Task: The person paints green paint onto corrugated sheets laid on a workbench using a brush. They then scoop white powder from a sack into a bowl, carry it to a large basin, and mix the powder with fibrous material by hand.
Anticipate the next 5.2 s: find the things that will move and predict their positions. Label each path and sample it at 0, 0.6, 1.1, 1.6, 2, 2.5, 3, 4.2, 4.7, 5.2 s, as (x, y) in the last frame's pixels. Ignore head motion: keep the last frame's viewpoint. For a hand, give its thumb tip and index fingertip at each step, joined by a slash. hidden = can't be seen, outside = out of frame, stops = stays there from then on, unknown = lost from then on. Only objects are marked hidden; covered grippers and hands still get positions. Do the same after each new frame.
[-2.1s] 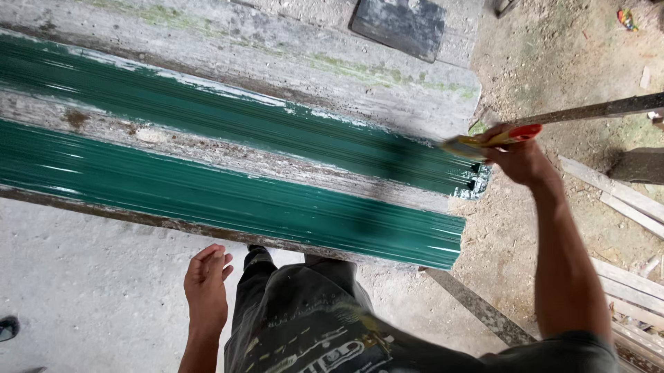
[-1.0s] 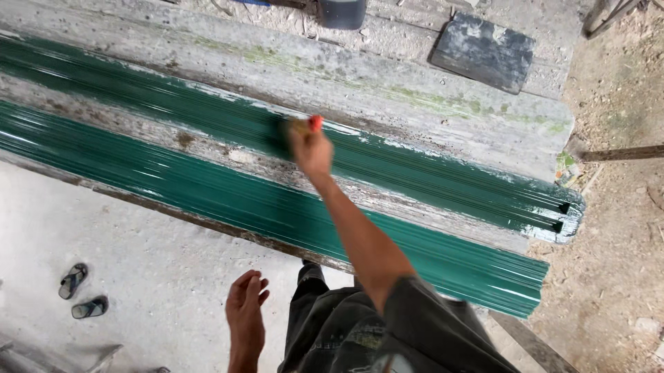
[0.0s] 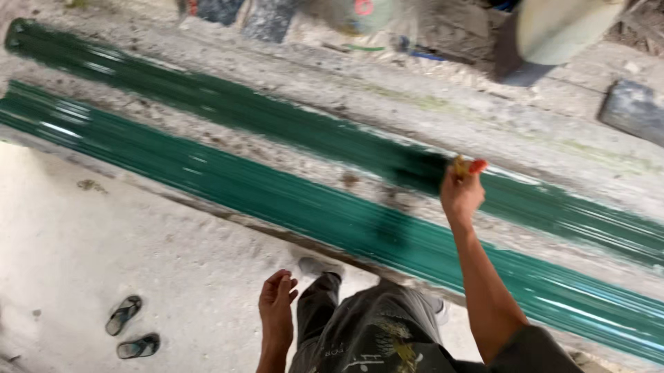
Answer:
paintbrush with red-tipped yellow handle: (465, 168) (204, 75) (20, 13) (156, 75) outside outside outside hidden hidden hidden
left hand: (284, 277)/(287, 273) (135, 269)/(138, 265) outside outside/(18, 158) outside/(15, 131) (13, 170)/(24, 171) (11, 187)/(23, 189) outside outside outside
right hand: (451, 167)/(462, 166) (201, 79)/(216, 73) (35, 18)/(47, 17) (168, 78)/(178, 75) outside outside (25, 1)/outside outside outside outside

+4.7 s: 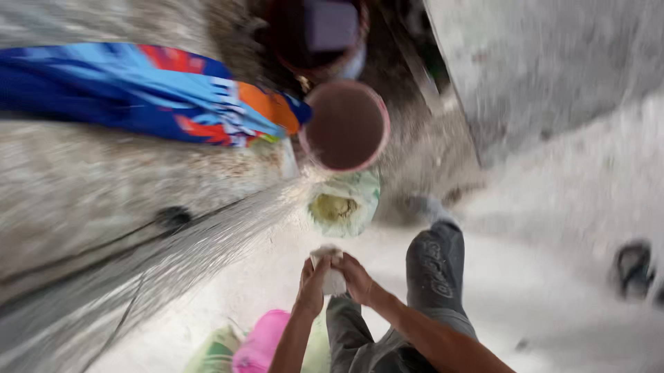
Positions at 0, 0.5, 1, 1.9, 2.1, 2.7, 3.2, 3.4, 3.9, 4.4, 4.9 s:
small white plastic container: (329, 269) (328, 224) (333, 229) (341, 225) (338, 226) (339, 231) (338, 239) (337, 239) (341, 231) (460, 92) (406, 209)
left hand: (326, 258)/(331, 252) (321, 212)/(324, 221) (337, 221)/(336, 221) (329, 213)/(336, 219) (334, 218)/(336, 222) (339, 222)/(336, 223) (323, 217)/(323, 221) (330, 223)/(335, 228) (336, 208)/(344, 216) (309, 230)/(321, 235) (343, 224)/(343, 226)
right hand: (334, 257)/(323, 251) (333, 210)/(330, 225) (341, 216)/(347, 226) (346, 230)/(355, 217) (350, 227)/(353, 225) (356, 229)/(346, 234) (350, 238)/(342, 243) (356, 230)/(360, 224) (346, 230)/(352, 229) (445, 117)/(462, 120) (439, 198)/(431, 199)

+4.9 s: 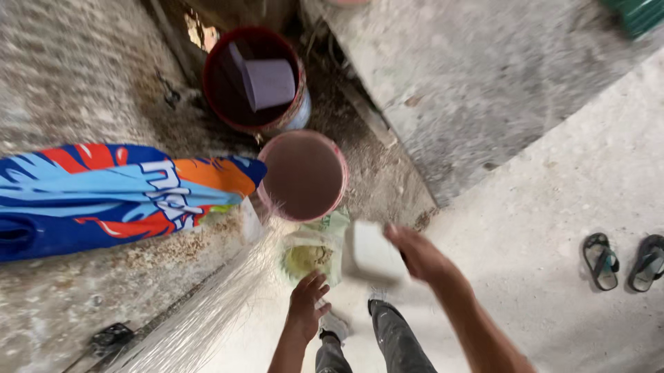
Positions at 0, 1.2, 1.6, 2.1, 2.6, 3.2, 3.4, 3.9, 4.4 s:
small white plastic container: (372, 253) (448, 103) (504, 152) (363, 271) (459, 100) outside outside outside outside
orange plastic bucket: hidden outside outside outside outside outside outside (246, 96) (301, 216)
left hand: (314, 277)/(316, 278) (350, 296)/(333, 280) (342, 300)/(342, 301) (348, 287)/(364, 268) (377, 227)/(381, 230) (289, 15)/(280, 39) outside/(282, 15) (269, 185)/(261, 180) (305, 262)/(300, 256)
right hand: (403, 233)/(396, 235) (433, 142)/(446, 143) (502, 135)/(471, 143) (398, 267)/(404, 274) (472, 121)/(475, 121) outside outside (322, 48)/(328, 51) (245, 89)/(251, 87)

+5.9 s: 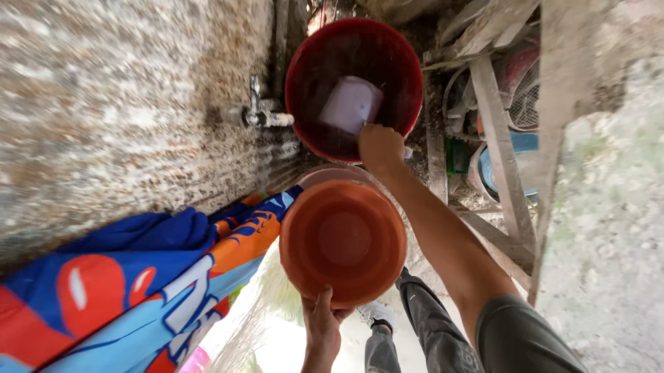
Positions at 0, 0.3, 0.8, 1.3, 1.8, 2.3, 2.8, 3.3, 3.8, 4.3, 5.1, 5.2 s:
orange plastic bucket: (342, 243) (339, 229) (325, 215) (326, 236) (323, 257) (328, 269) (329, 270) (327, 258) (325, 260) (326, 259) (324, 267) (324, 269)
purple water dipper: (351, 106) (334, 104) (352, 136) (362, 185) (347, 240) (374, 72) (351, 94) (363, 172) (379, 234) (378, 244) (355, 107) (353, 108)
left hand: (326, 286)/(315, 274) (325, 275)/(311, 263) (321, 251)/(301, 234) (325, 276)/(303, 259) (324, 297)/(307, 280) (320, 317)/(306, 302) (322, 318)/(310, 301) (325, 299)/(305, 279) (325, 299)/(307, 276) (325, 301)/(306, 280) (320, 310)/(305, 291) (319, 312)/(304, 293)
right hand: (368, 137)/(374, 135) (355, 117)/(370, 140) (377, 161)/(401, 159) (382, 221)/(399, 215) (387, 264)/(389, 255) (393, 127)/(402, 91) (375, 121)/(379, 139) (397, 202)/(406, 216) (407, 269)/(420, 259) (400, 283)/(414, 269) (371, 136)/(375, 136) (365, 131)/(376, 124)

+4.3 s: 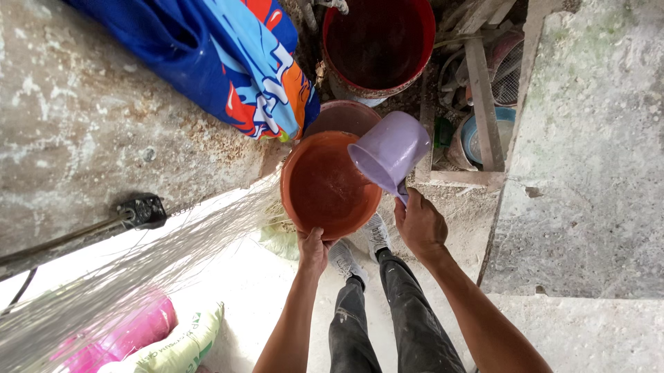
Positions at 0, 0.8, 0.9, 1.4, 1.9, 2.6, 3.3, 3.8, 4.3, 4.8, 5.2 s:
orange plastic bucket: (331, 185) (325, 197) (325, 198) (323, 201) (284, 281) (173, 304) (151, 289) (135, 300) stops
purple water dipper: (389, 151) (384, 43) (383, 43) (376, 44) (376, 44) hidden hidden hidden hidden hidden hidden
open pale green sack of white powder: (174, 348) (174, 348) (174, 348) (174, 348) (174, 348) (174, 348) (174, 348) (179, 333) (183, 335) (212, 312) (212, 324)
left hand: (322, 227)/(304, 212) (316, 235)/(302, 222) (315, 236)/(301, 223) (303, 231)/(301, 233) (255, 318)/(251, 314) (175, 340)/(175, 338) (153, 309)/(153, 313) outside outside (207, 356)/(216, 357) outside/(189, 372)
right hand: (397, 202)/(410, 191) (389, 78)/(390, 83) (384, 73)/(393, 72) (332, 159)/(344, 157) (295, 234)/(309, 230) (151, 266)/(165, 257) (136, 267)/(141, 259) (122, 351)/(127, 342) (136, 372)/(131, 361) (167, 320)/(172, 326) (171, 312)/(182, 308)

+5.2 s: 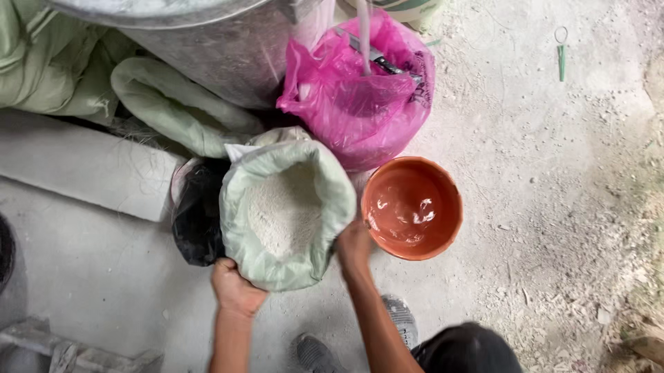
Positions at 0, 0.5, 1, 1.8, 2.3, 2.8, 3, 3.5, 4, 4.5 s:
open pale green sack of white powder: (286, 213) (285, 181) (283, 177) (298, 172) (299, 175) (299, 177) (298, 179) (292, 176) (290, 173) (296, 172)
left hand: (233, 254)/(249, 235) (225, 159)/(253, 167) (258, 124)/(254, 99) (268, 233)/(257, 218) (273, 226)/(260, 213) (318, 243)/(316, 236) (310, 242)/(309, 228) (305, 233)/(300, 220) (302, 235)/(302, 220) (303, 229)/(305, 214)
right hand: (351, 212)/(344, 217) (324, 121)/(316, 144) (289, 235)/(313, 239) (285, 191)/(294, 177) (296, 192)/(288, 205) (345, 159)/(321, 175) (396, 158)/(370, 170) (409, 179)/(404, 178) (417, 181)/(421, 172) (358, 189)/(355, 178)

